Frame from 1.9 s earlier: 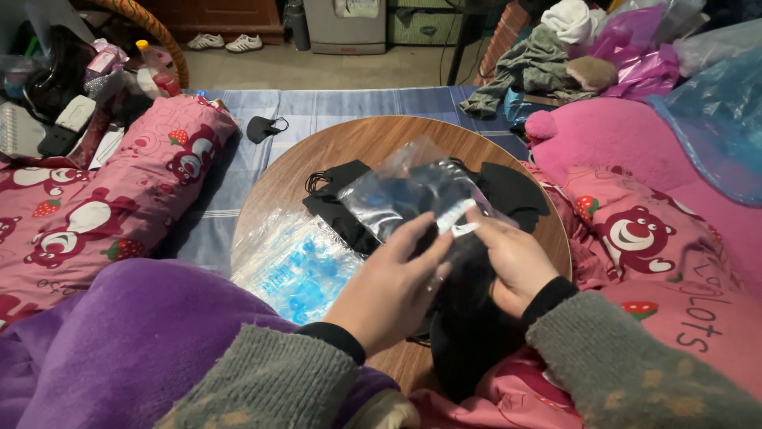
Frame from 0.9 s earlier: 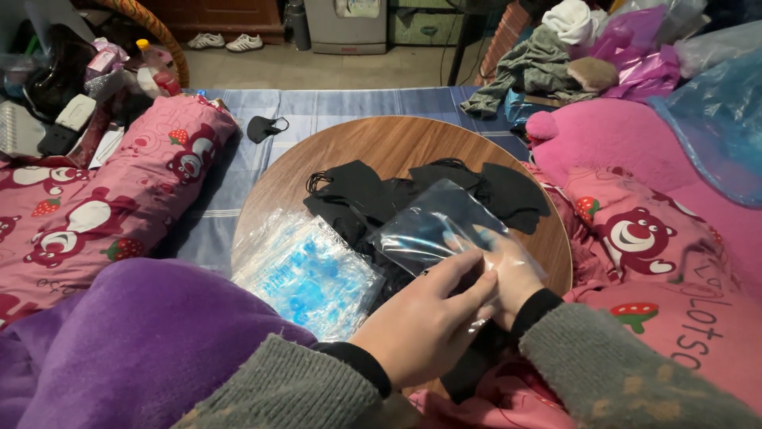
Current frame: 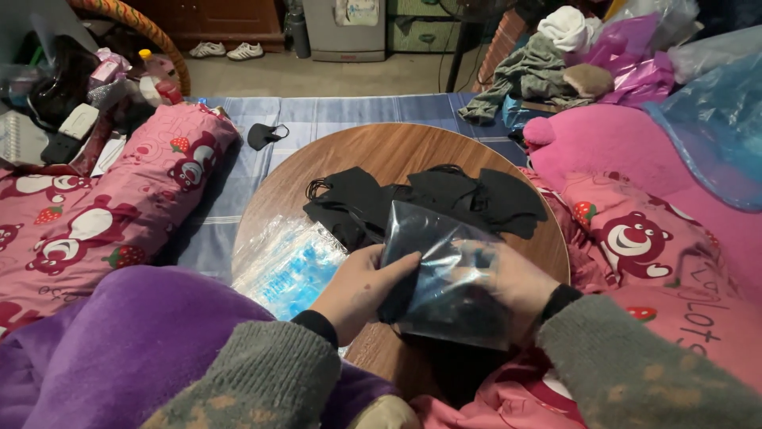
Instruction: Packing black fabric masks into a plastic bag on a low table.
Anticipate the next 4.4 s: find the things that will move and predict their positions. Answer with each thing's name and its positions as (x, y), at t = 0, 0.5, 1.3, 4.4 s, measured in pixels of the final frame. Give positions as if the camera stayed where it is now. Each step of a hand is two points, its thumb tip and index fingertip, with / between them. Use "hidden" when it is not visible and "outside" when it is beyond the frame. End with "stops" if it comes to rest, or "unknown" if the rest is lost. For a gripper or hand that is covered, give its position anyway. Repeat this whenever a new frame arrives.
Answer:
clear plastic bag of black masks: (446, 274) (402, 205) (424, 230) hidden
left hand: (432, 256)/(422, 269) (377, 199)/(389, 192) (413, 234)/(399, 232) (391, 242)/(406, 263)
right hand: (434, 286)/(432, 264) (461, 261)/(450, 225) (448, 221)/(445, 219) unknown

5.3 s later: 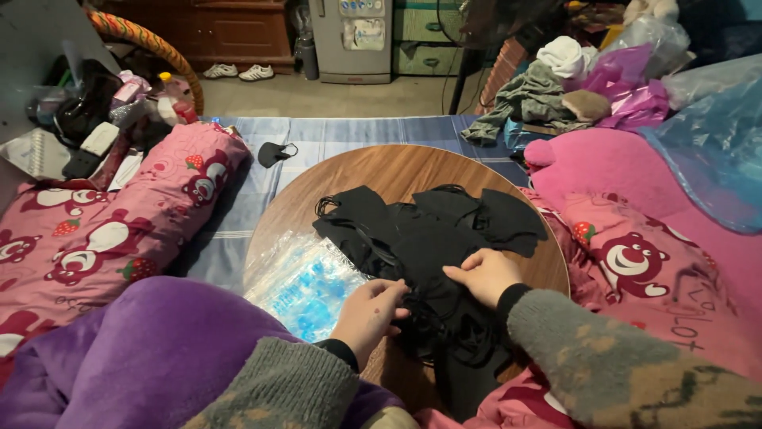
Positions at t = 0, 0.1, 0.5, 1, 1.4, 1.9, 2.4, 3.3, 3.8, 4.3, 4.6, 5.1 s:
black fabric mask: (431, 254) (433, 254) (454, 248) (440, 240) (441, 290) (428, 279) (412, 269) (407, 275) stops
left hand: (403, 279)/(410, 289) (403, 279)/(409, 289) (405, 279)/(404, 290) (379, 254)/(404, 284) (420, 264)/(446, 283) (408, 268)/(422, 277) (387, 263)/(406, 274) (381, 266)/(399, 277) (383, 268)/(401, 280) (385, 269)/(401, 278) (386, 270)/(404, 284) (388, 270)/(405, 286)
right hand: (445, 268)/(465, 275) (447, 271)/(460, 280) (473, 253)/(485, 254) (465, 247)/(473, 206) (458, 272)/(444, 239) (453, 280)/(446, 253) (474, 258)/(471, 254) (472, 274)/(490, 267) (478, 265)/(490, 272) (458, 289)/(475, 253) (459, 289)/(468, 258) (462, 281)/(475, 262)

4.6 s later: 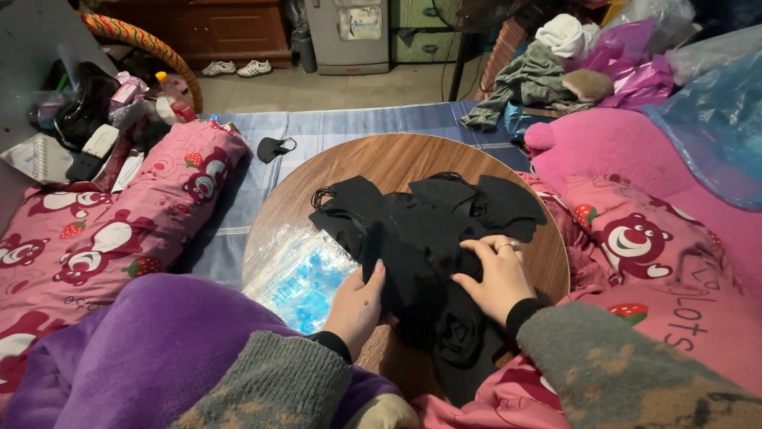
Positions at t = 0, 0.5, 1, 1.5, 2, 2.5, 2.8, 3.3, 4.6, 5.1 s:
black fabric mask: (396, 265) (398, 264) (398, 266) (396, 263) (397, 261) (418, 281) (403, 263) hidden hidden hidden
black fabric mask: (456, 274) (458, 277) (463, 275) (480, 255) (503, 247) (457, 289) (444, 275) (440, 280) (432, 279) (421, 262)
left hand: (379, 260)/(398, 274) (381, 260)/(399, 275) (379, 259)/(398, 271) (375, 256)/(395, 268) (378, 253)/(396, 280) (431, 282)/(424, 318) (410, 264)/(420, 291) (423, 261)/(441, 270) (435, 271)/(448, 293) (412, 253)/(412, 272)
right hand: (457, 277)/(465, 246) (460, 269)/(472, 250) (471, 249)/(481, 246) (504, 212)/(505, 210) (536, 190)/(533, 182) (455, 233)/(452, 227) (453, 243)/(455, 228) (439, 249)/(438, 226) (432, 253)/(432, 244) (435, 259)/(438, 242)

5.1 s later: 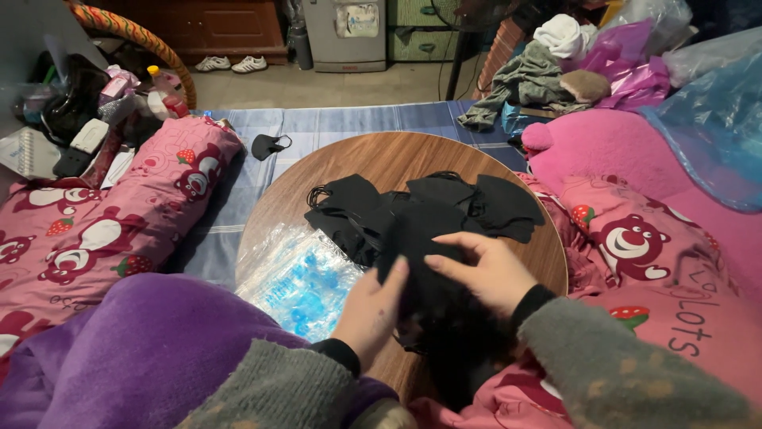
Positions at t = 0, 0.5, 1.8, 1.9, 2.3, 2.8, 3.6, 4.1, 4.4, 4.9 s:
black fabric mask: (417, 262) (368, 248) (378, 254) (379, 255) (390, 247) hidden hidden hidden hidden hidden
black fabric mask: hidden (456, 281) (484, 215) (494, 209) (437, 263) (435, 280) (427, 277) (417, 266) (387, 255) (387, 261)
left hand: (408, 253)/(408, 272) (357, 239)/(369, 258) (364, 246)/(380, 262) (368, 243)/(379, 266) (392, 246)/(421, 267) (414, 247)/(446, 278) (428, 274)/(429, 304) (397, 252)/(409, 269) (361, 236)/(374, 256) (366, 248)/(383, 263)
right hand: (431, 259)/(434, 242) (452, 279)/(477, 242) (522, 196)/(520, 208) (533, 192)/(531, 200) (459, 223)/(459, 224) (434, 238)/(441, 238) (429, 250)/(422, 214) (432, 269)/(431, 228) (440, 259)/(440, 246) (451, 237)/(474, 234)

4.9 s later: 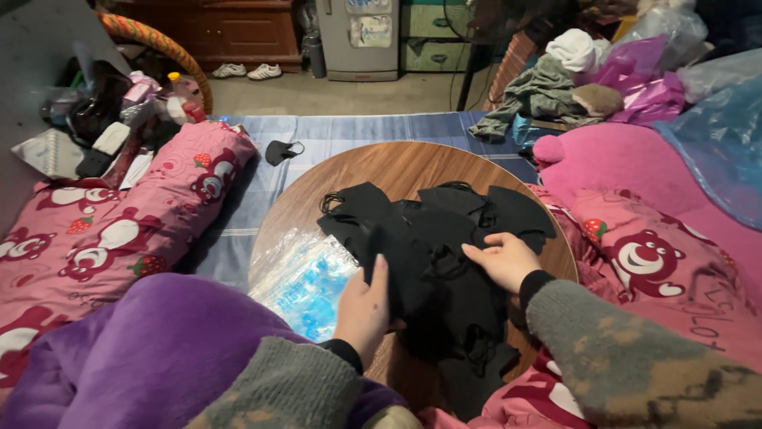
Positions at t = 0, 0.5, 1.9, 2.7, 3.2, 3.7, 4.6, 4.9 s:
black fabric mask: (474, 292) (471, 287) (440, 245) (435, 281) (430, 290) (430, 291) (398, 267) (415, 278)
left hand: (379, 254)/(395, 269) (383, 260)/(402, 277) (388, 249)/(414, 262) (426, 270)/(436, 278) (436, 286)/(436, 306) (430, 278)/(435, 307) (379, 251)/(397, 262) (404, 262)/(419, 286)
right hand: (462, 245)/(485, 243) (472, 246)/(479, 237) (461, 234)/(467, 223) (440, 259)/(445, 234) (431, 266)/(425, 226) (435, 256)/(423, 226) (448, 251)/(456, 246) (454, 263)/(462, 240)

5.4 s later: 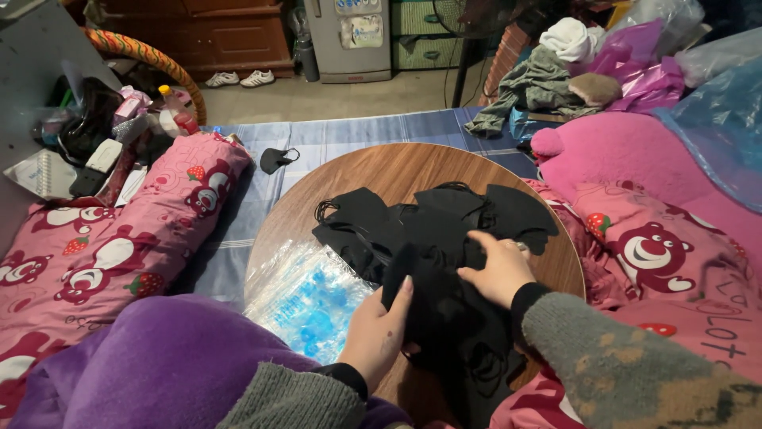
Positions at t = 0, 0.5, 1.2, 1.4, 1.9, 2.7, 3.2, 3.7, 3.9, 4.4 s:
black fabric mask: (419, 291) (422, 295) (423, 292) (421, 292) (415, 291) (410, 274) (384, 259) hidden hidden hidden
black fabric mask: (476, 288) (478, 289) (481, 286) (482, 285) (492, 278) (463, 297) (439, 249) (424, 283) (424, 286) (428, 296)
left hand: (409, 275)/(423, 307) (414, 279)/(427, 309) (415, 278)/(426, 308) (412, 278)/(422, 309) (403, 274)/(415, 303) (424, 275)/(434, 299) (396, 257)/(421, 266) (410, 261)/(432, 267) (416, 269)/(435, 276) (434, 289)/(437, 306)
right hand: (460, 270)/(469, 235) (459, 271)/(456, 245) (467, 255)/(477, 242) (472, 255)/(481, 242) (499, 242)/(509, 243) (454, 242)/(456, 243) (461, 226)/(466, 214) (430, 260)/(425, 243) (426, 264)/(424, 235) (406, 281)/(398, 236)

